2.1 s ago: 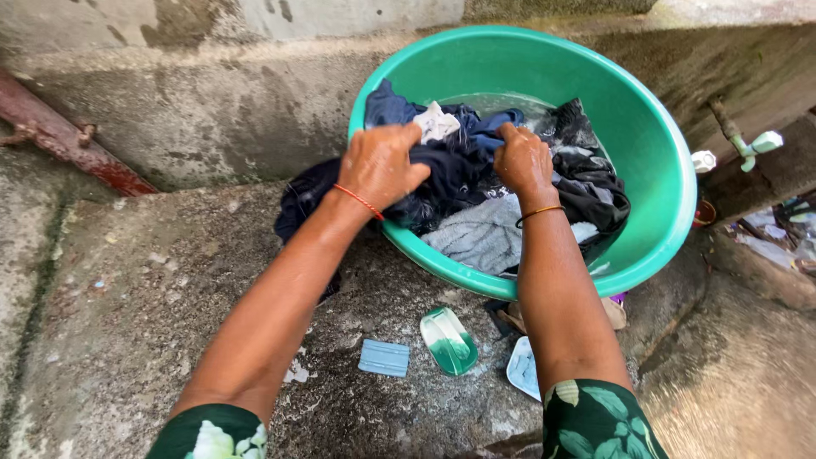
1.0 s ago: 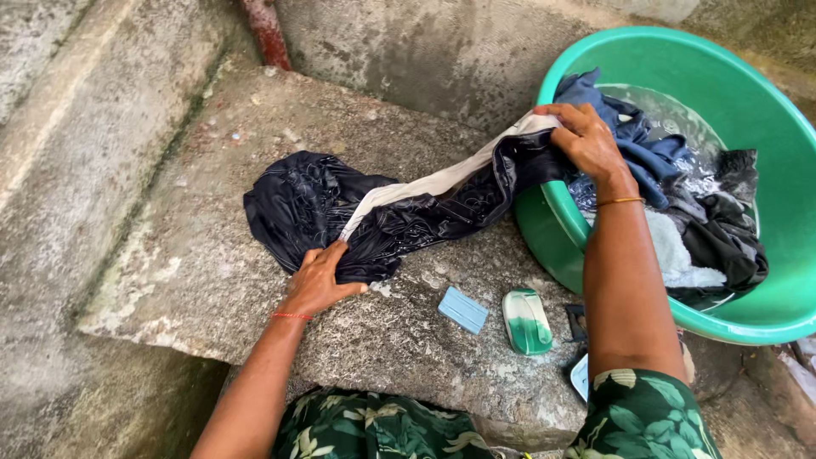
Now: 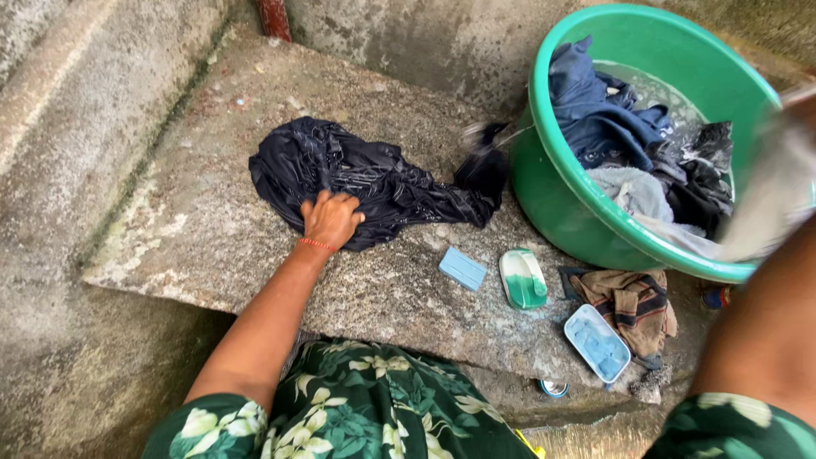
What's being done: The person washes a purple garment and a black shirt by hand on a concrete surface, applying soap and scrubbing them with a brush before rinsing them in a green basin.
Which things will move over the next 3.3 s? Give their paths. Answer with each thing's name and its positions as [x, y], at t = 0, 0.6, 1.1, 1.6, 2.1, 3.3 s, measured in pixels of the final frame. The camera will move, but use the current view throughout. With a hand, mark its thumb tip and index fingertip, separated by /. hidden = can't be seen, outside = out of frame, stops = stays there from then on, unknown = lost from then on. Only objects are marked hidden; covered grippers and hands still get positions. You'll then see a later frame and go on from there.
black patterned shirt: [357, 185] [366, 194] [374, 198] [406, 204] [382, 200] [400, 217]
off-white striped cloth: [759, 198] [704, 230] stops
left hand: [363, 217]/[354, 209] [369, 250]/[372, 243] [359, 202]/[356, 202] [400, 179]/[389, 161] [310, 242]/[327, 226] [376, 222]/[381, 209]
right hand: [754, 88]/[770, 69] [390, 250]/[400, 224] [414, 231]/[418, 216] [461, 164]/[474, 164] [432, 261]/[419, 244] [455, 221]/[468, 202]

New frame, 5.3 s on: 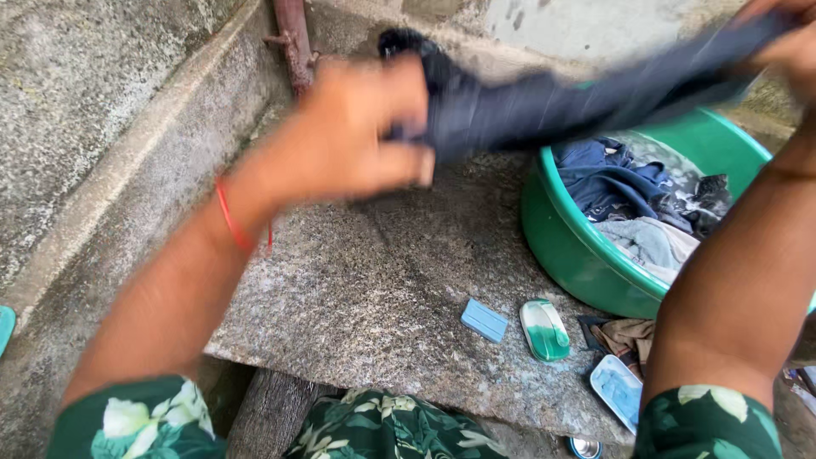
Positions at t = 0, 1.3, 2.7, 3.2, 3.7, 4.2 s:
black patterned shirt: [535, 108] [382, 234] stops
blue soap bar: [485, 320] [485, 320] [485, 320] [485, 320] [485, 320] [460, 327]
left hand: [423, 218]/[404, 186] [411, 282]/[405, 254] [413, 282]/[406, 256] [413, 284]/[406, 257] [410, 287]/[404, 262] [369, 329]/[367, 299]
right hand: [680, 90]/[688, 67] [565, 226]/[556, 204] [574, 235]/[577, 220] [550, 183]/[543, 193] [421, 215]/[417, 221] [447, 342]/[445, 316]

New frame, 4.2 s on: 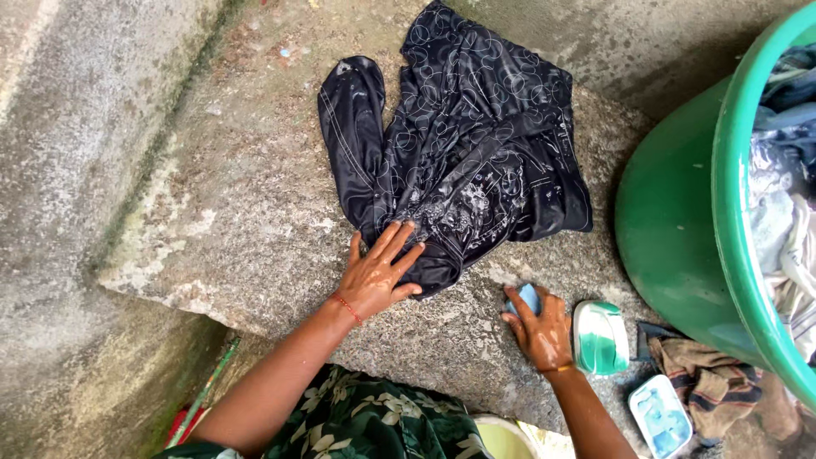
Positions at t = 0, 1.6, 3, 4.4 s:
black patterned shirt: [453, 153] [453, 153] [464, 166] [454, 179]
blue soap bar: [523, 301] [512, 122] [551, 325] [551, 325]
left hand: [422, 289]/[423, 247] [418, 251]/[410, 215] [418, 226]/[411, 218] [424, 305]/[449, 292]
right hand: [504, 315]/[509, 284] [489, 124]/[508, 111] [507, 325]/[520, 297] [469, 183]/[452, 183]

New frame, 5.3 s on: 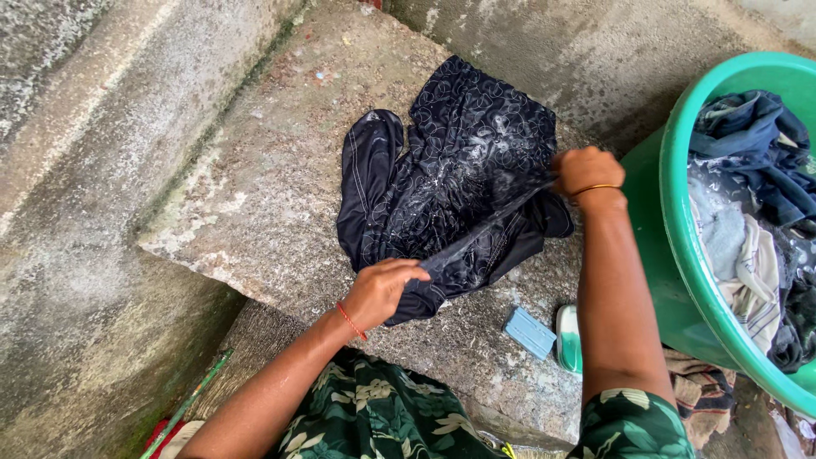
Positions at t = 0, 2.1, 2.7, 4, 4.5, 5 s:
black patterned shirt: [453, 191] [452, 170] stops
green and white scrub brush: [569, 339] [431, 206] [454, 182] [408, 223] [438, 222] [461, 264]
left hand: [408, 277]/[425, 273] [398, 272]/[375, 235] [396, 273]/[375, 237] [392, 266]/[373, 230] [393, 264]/[375, 228] [417, 219]/[413, 208]
right hand: [557, 180]/[557, 166] [434, 206]/[453, 182] [451, 195]/[455, 173] [421, 211]/[427, 195] [425, 234]/[446, 197] [443, 291]/[462, 241]

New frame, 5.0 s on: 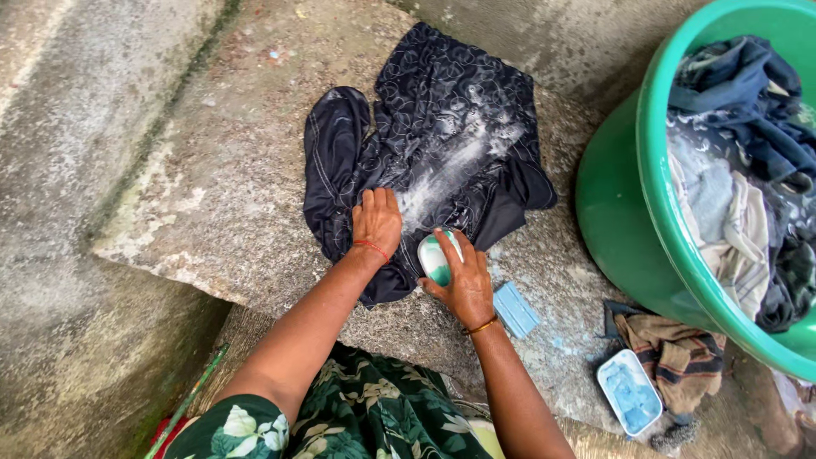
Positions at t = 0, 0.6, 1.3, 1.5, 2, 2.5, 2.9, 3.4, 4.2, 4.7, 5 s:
black patterned shirt: [427, 159] [424, 170] [424, 167] [424, 167] [424, 167] [424, 167] [424, 167] [424, 167] [424, 167] [444, 168] [464, 203]
green and white scrub brush: [440, 256] [489, 212] [394, 225] [452, 144] [485, 133] [487, 123] [482, 132] [476, 134] [577, 309] [579, 375] [579, 375]
left hand: [392, 211]/[388, 200] [375, 275]/[368, 278] [388, 262]/[375, 231] [401, 263]/[389, 225] [407, 262]/[381, 219] [402, 253]/[375, 214] [401, 250]/[374, 211] [395, 246]/[376, 211] [408, 232]/[398, 210] [428, 213]/[423, 202] [363, 250]/[386, 240]
right hand: [424, 286]/[438, 233] [456, 240]/[501, 199] [395, 243]/[393, 212] [440, 181]/[458, 138] [470, 161]/[488, 121] [469, 157]/[491, 112] [464, 164]/[485, 135] [461, 164]/[480, 134] [549, 299]/[587, 267] [555, 303]/[585, 284] [520, 252]/[555, 221]

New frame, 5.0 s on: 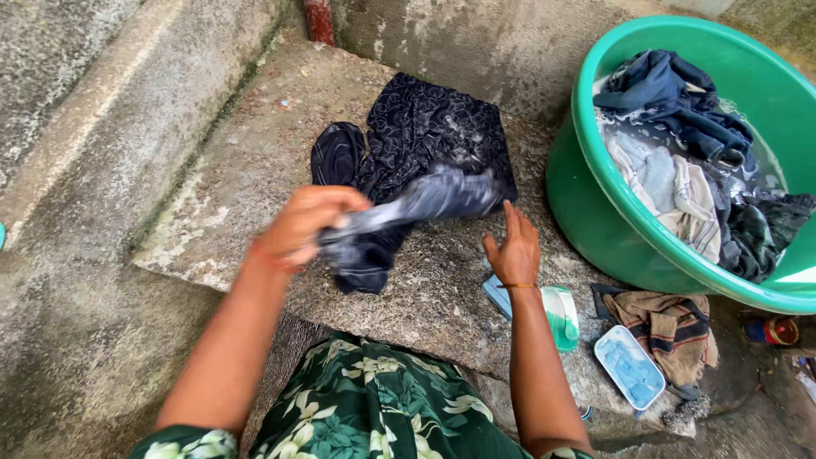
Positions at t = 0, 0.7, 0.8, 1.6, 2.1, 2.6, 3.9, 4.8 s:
black patterned shirt: [411, 172] [366, 177] [363, 180] [367, 180] [354, 179] [351, 179] [344, 184] [345, 183]
left hand: [336, 220]/[356, 214] [323, 244]/[309, 207] [341, 245]/[328, 205] [356, 183]/[355, 182] [302, 206]/[292, 184] [316, 209]/[314, 207] [285, 265]/[283, 235] [335, 260]/[303, 186]
right hand: [484, 236]/[506, 202] [403, 217]/[405, 210] [403, 218]/[405, 212] [412, 187]/[408, 160] [416, 166]/[427, 169] [392, 221]/[391, 193] [397, 221]/[397, 187] [459, 134]/[467, 123]

